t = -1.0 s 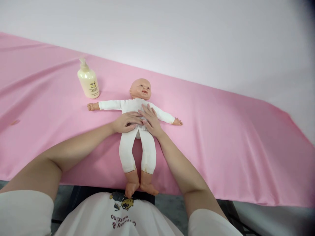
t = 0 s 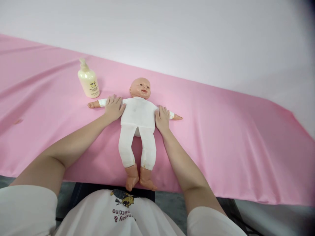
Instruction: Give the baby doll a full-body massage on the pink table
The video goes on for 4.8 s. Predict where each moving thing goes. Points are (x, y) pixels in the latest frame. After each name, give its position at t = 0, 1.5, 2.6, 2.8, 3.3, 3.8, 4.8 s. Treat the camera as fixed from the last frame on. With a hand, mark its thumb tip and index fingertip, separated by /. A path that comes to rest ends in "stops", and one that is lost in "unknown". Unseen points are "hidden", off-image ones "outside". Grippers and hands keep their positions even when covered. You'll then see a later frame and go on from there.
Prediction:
left hand: (125, 104)/(124, 99) (131, 111)/(123, 115) (131, 108)/(116, 89) (120, 96)/(109, 81) unknown
right hand: (156, 109)/(157, 105) (153, 111)/(153, 118) unknown

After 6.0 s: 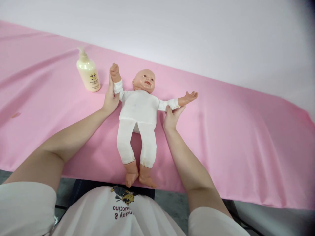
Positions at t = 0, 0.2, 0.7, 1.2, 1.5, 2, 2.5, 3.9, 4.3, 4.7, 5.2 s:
left hand: (122, 90)/(111, 72) (125, 95)/(125, 79) (125, 98)/(133, 90) (122, 93)/(110, 75) (124, 94)/(119, 76) (126, 98)/(132, 92) (122, 92)/(110, 76) (129, 98)/(123, 80) (122, 92)/(111, 76) (132, 101)/(131, 88) (132, 102)/(132, 90)
right hand: (168, 105)/(185, 96) (165, 106)/(175, 93) (158, 111)/(157, 99) (161, 104)/(186, 96) (163, 104)/(189, 94) (159, 110)/(156, 99) (164, 106)/(190, 100) (165, 106)/(179, 95) (171, 105)/(189, 99) (158, 108)/(168, 97) (158, 109)/(162, 98)

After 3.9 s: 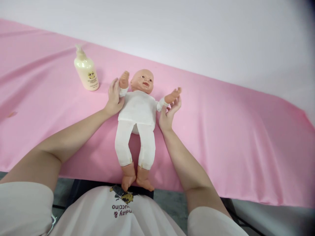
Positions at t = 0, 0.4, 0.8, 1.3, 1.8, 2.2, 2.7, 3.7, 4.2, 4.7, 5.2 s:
left hand: (127, 98)/(121, 79) (120, 91)/(110, 75) (130, 100)/(130, 87) (131, 101)/(131, 89) (117, 90)/(109, 75) (127, 98)/(132, 89) (128, 98)/(130, 88) (127, 98)/(134, 92) (126, 96)/(123, 80) (122, 92)/(117, 76) (123, 98)/(131, 90)
right hand: (164, 105)/(178, 94) (170, 104)/(188, 98) (157, 108)/(167, 96) (157, 108)/(161, 98) (175, 105)/(185, 99) (160, 107)/(161, 96) (159, 106)/(161, 96) (156, 108)/(155, 98) (163, 105)/(171, 94) (166, 105)/(175, 94) (156, 107)/(154, 100)

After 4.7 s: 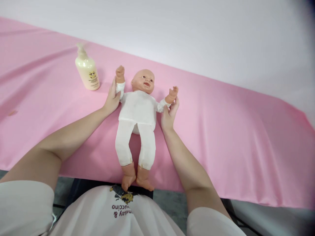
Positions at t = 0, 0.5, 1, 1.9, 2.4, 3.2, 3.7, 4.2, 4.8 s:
left hand: (123, 92)/(118, 76) (124, 98)/(132, 90) (124, 93)/(119, 86) (123, 96)/(123, 89) (122, 96)/(123, 88) (125, 101)/(120, 102) (123, 95)/(119, 87) (122, 95)/(124, 89) (122, 98)/(120, 86)
right hand: (167, 105)/(175, 94) (157, 107)/(154, 100) (165, 104)/(168, 98) (156, 105)/(160, 99) (157, 105)/(163, 98) (158, 112)/(163, 115) (161, 104)/(167, 99) (161, 103)/(161, 99) (160, 107)/(166, 98)

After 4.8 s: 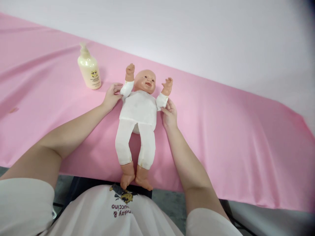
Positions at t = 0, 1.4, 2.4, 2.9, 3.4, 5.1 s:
left hand: (124, 97)/(121, 86) (125, 96)/(122, 86) (125, 98)/(123, 86) (124, 98)/(125, 91) (125, 101)/(127, 95) (125, 93)/(120, 83)

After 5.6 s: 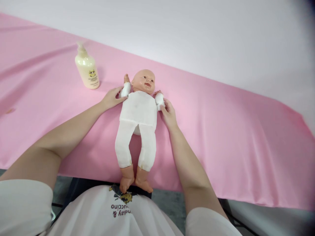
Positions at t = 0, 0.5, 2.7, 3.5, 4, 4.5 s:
left hand: (127, 98)/(126, 89) (125, 98)/(125, 88) (124, 95)/(123, 88) (124, 95)/(125, 89) (124, 97)/(124, 87) (124, 103)/(122, 98)
right hand: (160, 105)/(161, 99) (160, 106)/(163, 97) (165, 103)/(168, 103) (161, 104)/(162, 98) (159, 106)/(164, 96) (160, 111)/(165, 112)

